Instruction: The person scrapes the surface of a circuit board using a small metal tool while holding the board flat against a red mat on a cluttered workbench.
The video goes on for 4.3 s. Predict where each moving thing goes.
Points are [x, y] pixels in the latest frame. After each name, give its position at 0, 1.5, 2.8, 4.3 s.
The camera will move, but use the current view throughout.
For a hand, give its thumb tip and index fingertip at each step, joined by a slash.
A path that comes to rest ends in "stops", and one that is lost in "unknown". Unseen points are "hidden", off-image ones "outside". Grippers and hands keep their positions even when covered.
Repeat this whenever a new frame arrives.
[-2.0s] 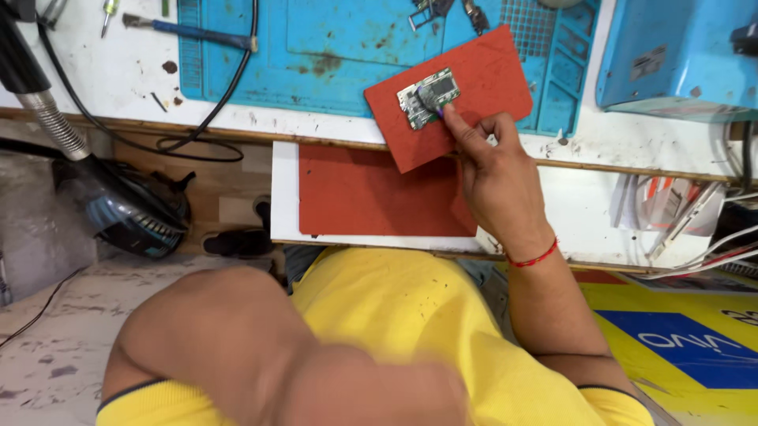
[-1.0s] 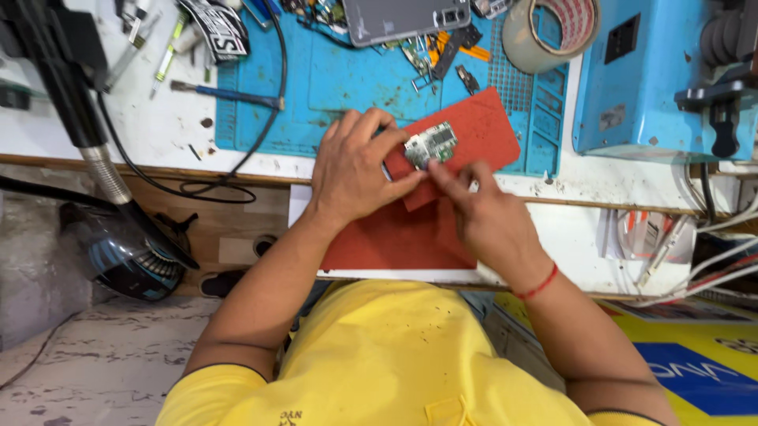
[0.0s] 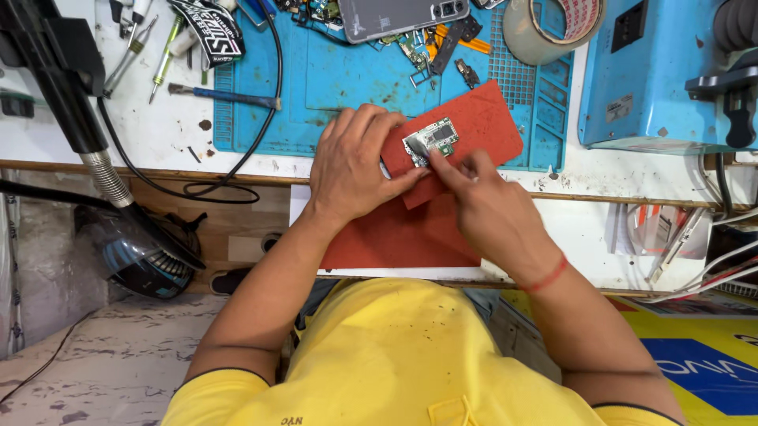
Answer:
small purple-handled brush: [426, 156] [452, 128] [441, 137] [460, 129]
left hand: [422, 171]/[401, 117] [420, 173]/[401, 134] stops
right hand: [466, 188]/[435, 151] [476, 183]/[450, 149] [463, 181]/[444, 143] [480, 189]/[457, 149]

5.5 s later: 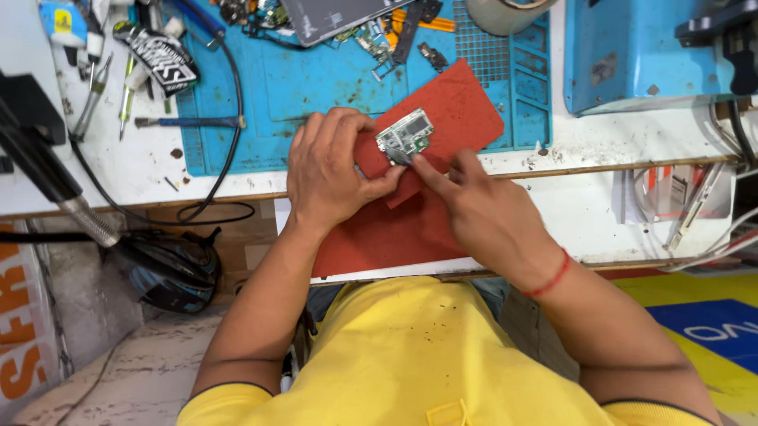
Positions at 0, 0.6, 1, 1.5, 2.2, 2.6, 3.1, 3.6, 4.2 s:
small purple-handled brush: [409, 160] [404, 164] [411, 151] [401, 159] [404, 144] [431, 112] [407, 144] [405, 151] [417, 153]
left hand: [395, 167]/[370, 126] [394, 172]/[370, 132] [394, 171]/[368, 131] [394, 169]/[371, 134] [399, 168]/[373, 136] [400, 170]/[375, 141] [398, 169]/[372, 136] [398, 169]/[374, 131] [395, 170]/[374, 130]
right hand: [454, 187]/[413, 147] [452, 192]/[415, 156] [453, 177]/[420, 139] [446, 180]/[414, 148] [452, 174]/[417, 138] [460, 161]/[432, 121] [449, 177]/[421, 132] [448, 177]/[418, 138] [451, 186]/[430, 142]

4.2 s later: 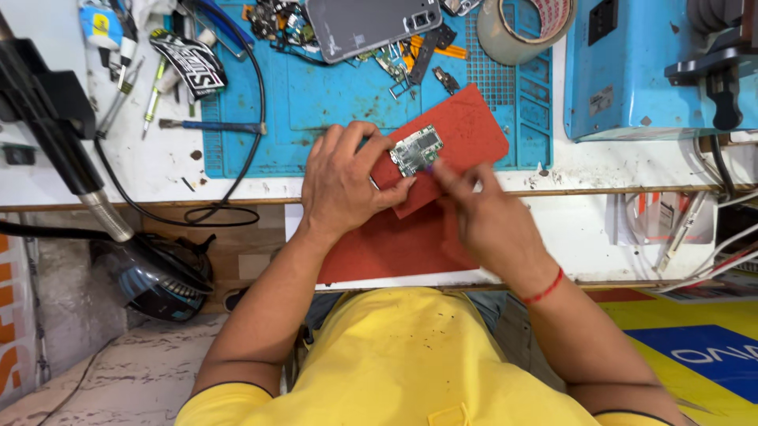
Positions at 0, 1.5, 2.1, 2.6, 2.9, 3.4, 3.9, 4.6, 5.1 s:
small purple-handled brush: [428, 167] [434, 160] [415, 175] [436, 171] [431, 150] [438, 147] [441, 161] [413, 177] [420, 171]
right hand: [457, 199]/[440, 157] [472, 194]/[440, 155] [453, 197]/[429, 165] [469, 203]/[446, 162] [463, 187]/[439, 146] [459, 199]/[441, 160] [451, 207]/[442, 168] [449, 200]/[429, 168] [446, 199]/[426, 164]

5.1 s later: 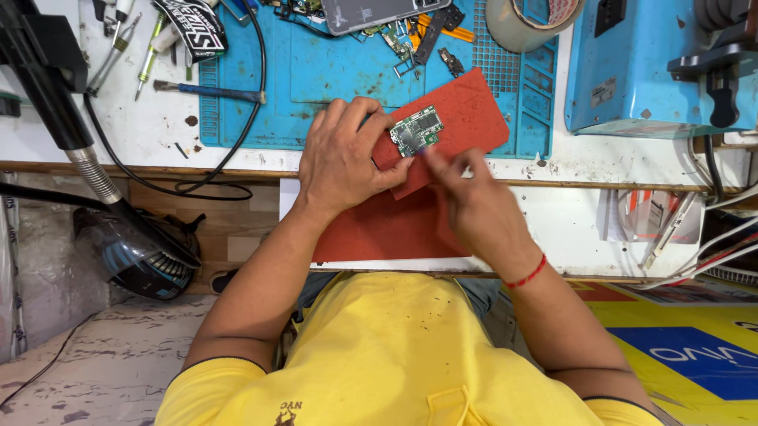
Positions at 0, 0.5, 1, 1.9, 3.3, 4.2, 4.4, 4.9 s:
small purple-handled brush: [422, 151] [438, 135] [443, 127] [431, 131] [436, 123] [428, 143] [427, 144] [405, 153]
right hand: [446, 182]/[428, 144] [456, 171]/[439, 131] [463, 177]/[444, 132] [460, 171]/[437, 133] [448, 163]/[435, 128] [459, 182]/[435, 144] [450, 176]/[429, 141] [450, 177]/[417, 143]

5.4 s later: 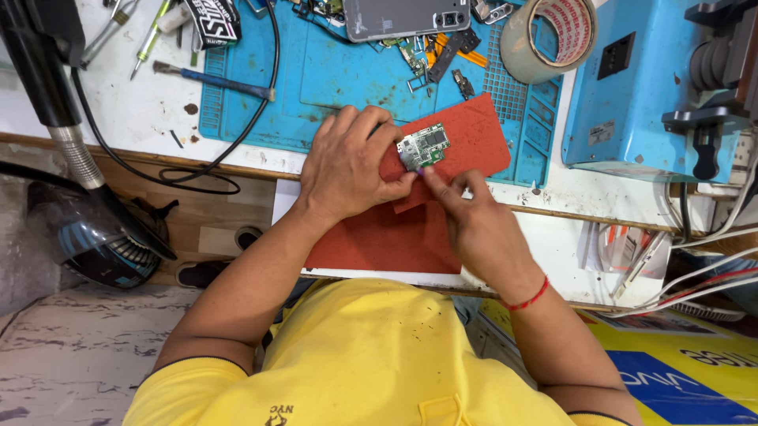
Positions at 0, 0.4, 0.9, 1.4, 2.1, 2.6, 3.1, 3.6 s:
small purple-handled brush: [419, 170] [439, 133] [444, 135] [444, 138] [426, 150] [443, 132] [445, 148] [425, 169]
right hand: [458, 197]/[434, 161] [460, 189]/[443, 145] [456, 186]/[440, 146] [455, 191]/[439, 149] [454, 187]/[435, 148] [457, 186]/[440, 144] [461, 191]/[444, 151] [463, 203]/[439, 167]

